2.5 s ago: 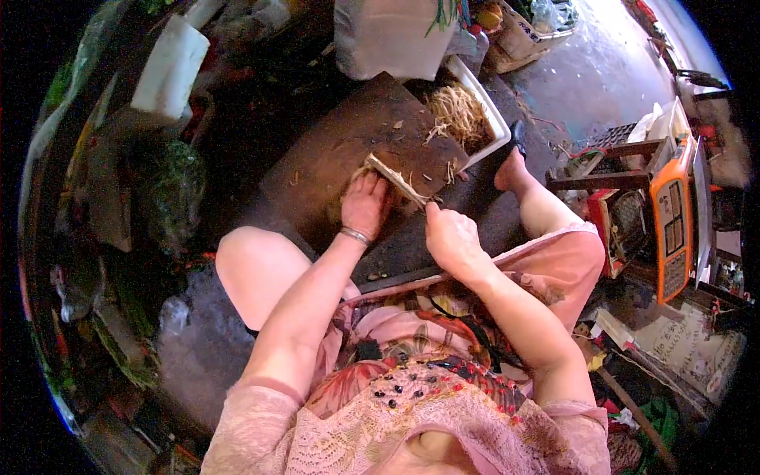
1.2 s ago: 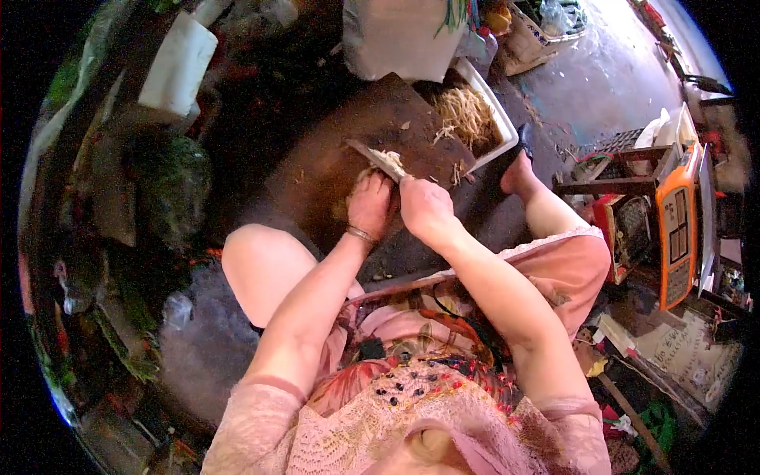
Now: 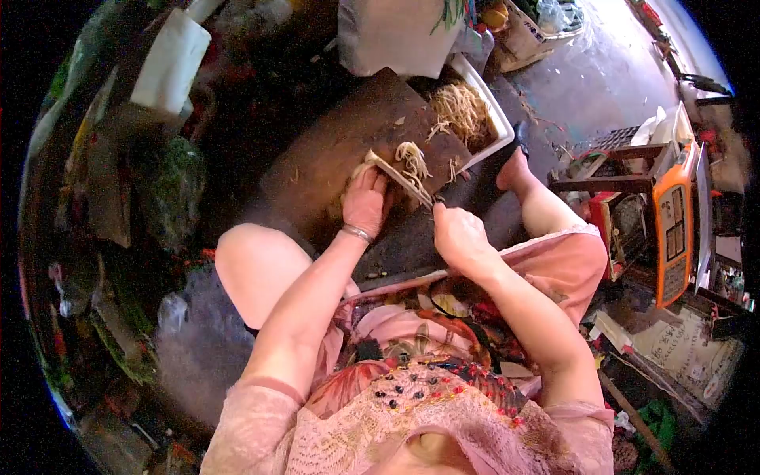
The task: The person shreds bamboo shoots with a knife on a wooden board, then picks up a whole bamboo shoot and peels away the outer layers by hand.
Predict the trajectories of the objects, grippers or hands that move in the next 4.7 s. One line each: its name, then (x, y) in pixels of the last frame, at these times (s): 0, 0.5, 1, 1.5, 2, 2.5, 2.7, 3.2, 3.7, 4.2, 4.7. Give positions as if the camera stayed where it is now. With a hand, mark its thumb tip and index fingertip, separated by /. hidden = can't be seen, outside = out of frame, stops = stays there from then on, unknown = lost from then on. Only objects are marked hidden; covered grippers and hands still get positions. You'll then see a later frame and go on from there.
cleaver with yellow wooden handle: (404, 182) (401, 176) (382, 162) (406, 175) (396, 165) (387, 163) (401, 167) (395, 168) (407, 177) (408, 169) (377, 157)
right hand: (444, 223)/(444, 219) (433, 194)/(432, 191) (417, 195)/(417, 193) (447, 209)/(447, 206) (423, 187)/(423, 185) (424, 195)/(422, 193) (423, 188)/(424, 185) (428, 200)/(428, 198) (445, 215)/(444, 210) (439, 200)/(441, 198) (414, 189)/(413, 188)

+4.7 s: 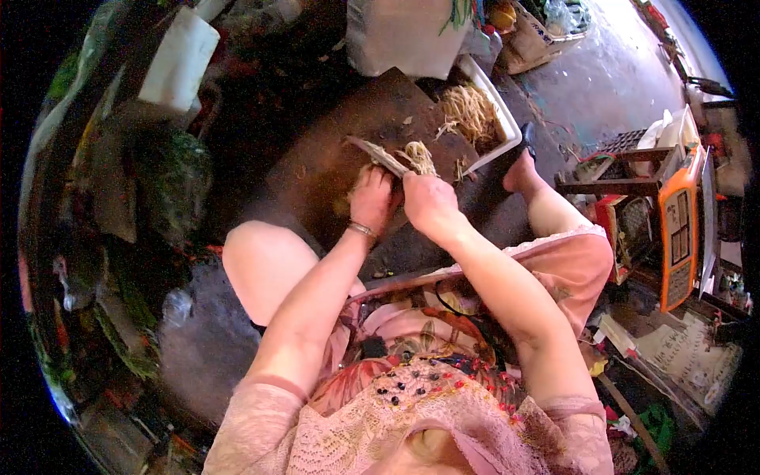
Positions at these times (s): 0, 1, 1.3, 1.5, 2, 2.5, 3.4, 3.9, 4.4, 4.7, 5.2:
cleaver with yellow wooden handle: (380, 158) (388, 160) (391, 162) (397, 167) (414, 182) (408, 183) (406, 177) (414, 178) (399, 170) (409, 182) (405, 173)
right hand: (416, 191)/(416, 190) (416, 179)/(414, 179) (416, 178)/(415, 179) (422, 185)/(421, 185) (438, 211)/(440, 206) (444, 224)/(444, 217) (444, 216)/(444, 214) (442, 210)/(446, 207) (426, 192)/(426, 190) (448, 222)/(449, 218) (432, 197)/(431, 195)

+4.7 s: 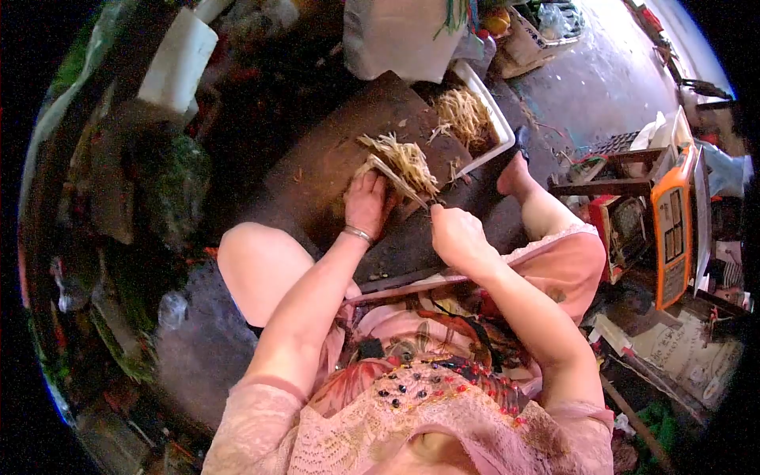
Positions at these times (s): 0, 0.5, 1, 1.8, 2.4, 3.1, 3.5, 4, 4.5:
cleaver with yellow wooden handle: (404, 185) (400, 177) (378, 167) (391, 170) (379, 165) (386, 173) (380, 166) (391, 165) (389, 168)
right hand: (443, 224)/(443, 221) (427, 201)/(426, 198) (410, 201)/(410, 198) (420, 199)/(418, 196) (412, 201)/(413, 201) (418, 207)/(420, 206) (412, 199)/(411, 197) (416, 190)/(420, 189) (413, 192)/(417, 192)

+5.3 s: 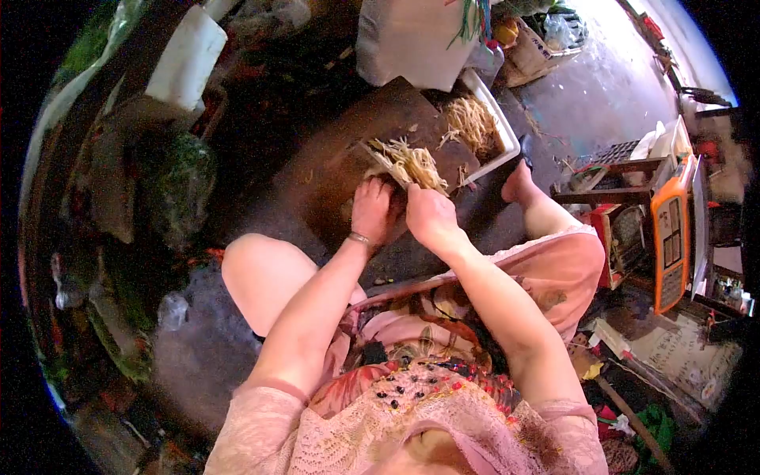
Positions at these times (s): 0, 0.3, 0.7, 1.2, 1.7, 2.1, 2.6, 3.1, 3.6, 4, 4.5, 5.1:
cleaver with yellow wooden handle: (387, 167) (409, 197) (396, 170) (395, 177) (390, 179) (404, 190) (400, 180) (382, 172) (403, 191) (404, 183) (388, 174) (392, 182)
right hand: (418, 201)/(419, 202) (445, 236)/(446, 234) (421, 198)/(423, 198) (426, 211)/(428, 209) (421, 212)/(421, 211) (436, 224)/(439, 221) (422, 205)/(425, 204) (415, 208)/(415, 204) (436, 228)/(438, 227) (432, 212)/(436, 211) (413, 203)/(413, 202) (424, 215)/(421, 214)

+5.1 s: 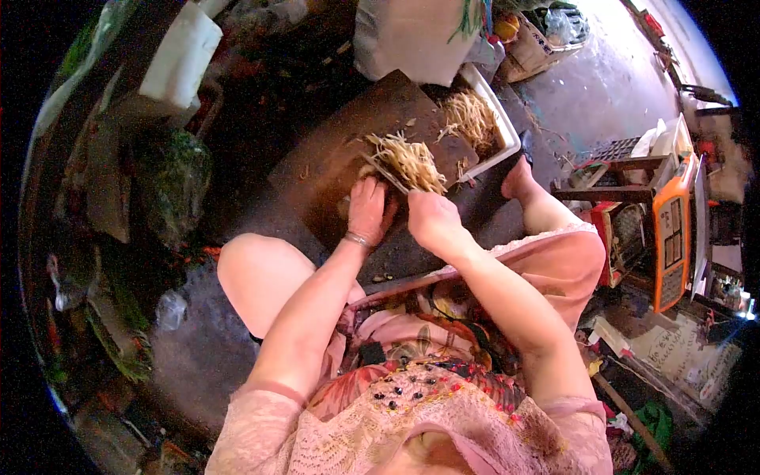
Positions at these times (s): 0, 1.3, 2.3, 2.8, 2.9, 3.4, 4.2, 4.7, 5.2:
cleaver with yellow wooden handle: (389, 177) (443, 116) (520, 92) (533, 74) (527, 74) (513, 82) (524, 85) (499, 125) (440, 130)
tan bamboo shoot chunk: (369, 176) (386, 185) (386, 193) (388, 189) (392, 182) (427, 147) (421, 149) stops
left hand: (390, 203)/(382, 186) (395, 197)/(394, 183) (401, 211)/(397, 172) (404, 204)/(399, 168) (407, 198)/(403, 163) (442, 162)/(439, 128) (414, 248)/(416, 217) (423, 265)/(423, 243) (417, 258)/(415, 235)
right hand: (421, 211)/(419, 210) (452, 152)/(449, 145) (536, 141)/(531, 134) (547, 122)/(539, 112) (541, 124)/(535, 115) (534, 127)/(529, 120) (536, 126)/(528, 119) (501, 126)/(498, 128) (469, 146)/(467, 152)

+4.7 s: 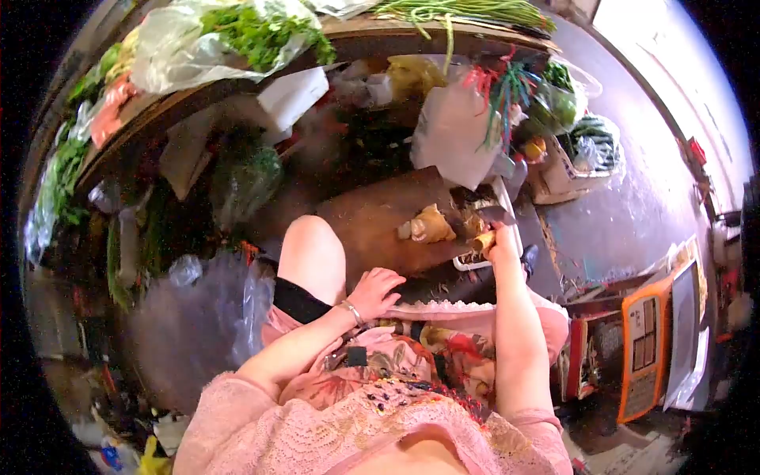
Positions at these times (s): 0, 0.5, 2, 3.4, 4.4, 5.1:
cleaver with yellow wooden handle: (490, 217) (449, 214) (427, 284) (444, 277) stops
left hand: (396, 297)/(402, 281) (394, 291)/(398, 273) (396, 290)/(398, 278) (393, 236)/(393, 220) (417, 233)/(413, 223) (416, 236)/(420, 222)
right hand: (493, 218)/(489, 219) (468, 232)/(465, 236) (431, 297)/(429, 303) (438, 294)/(439, 294) (432, 297)/(431, 294) (434, 296)/(432, 295)

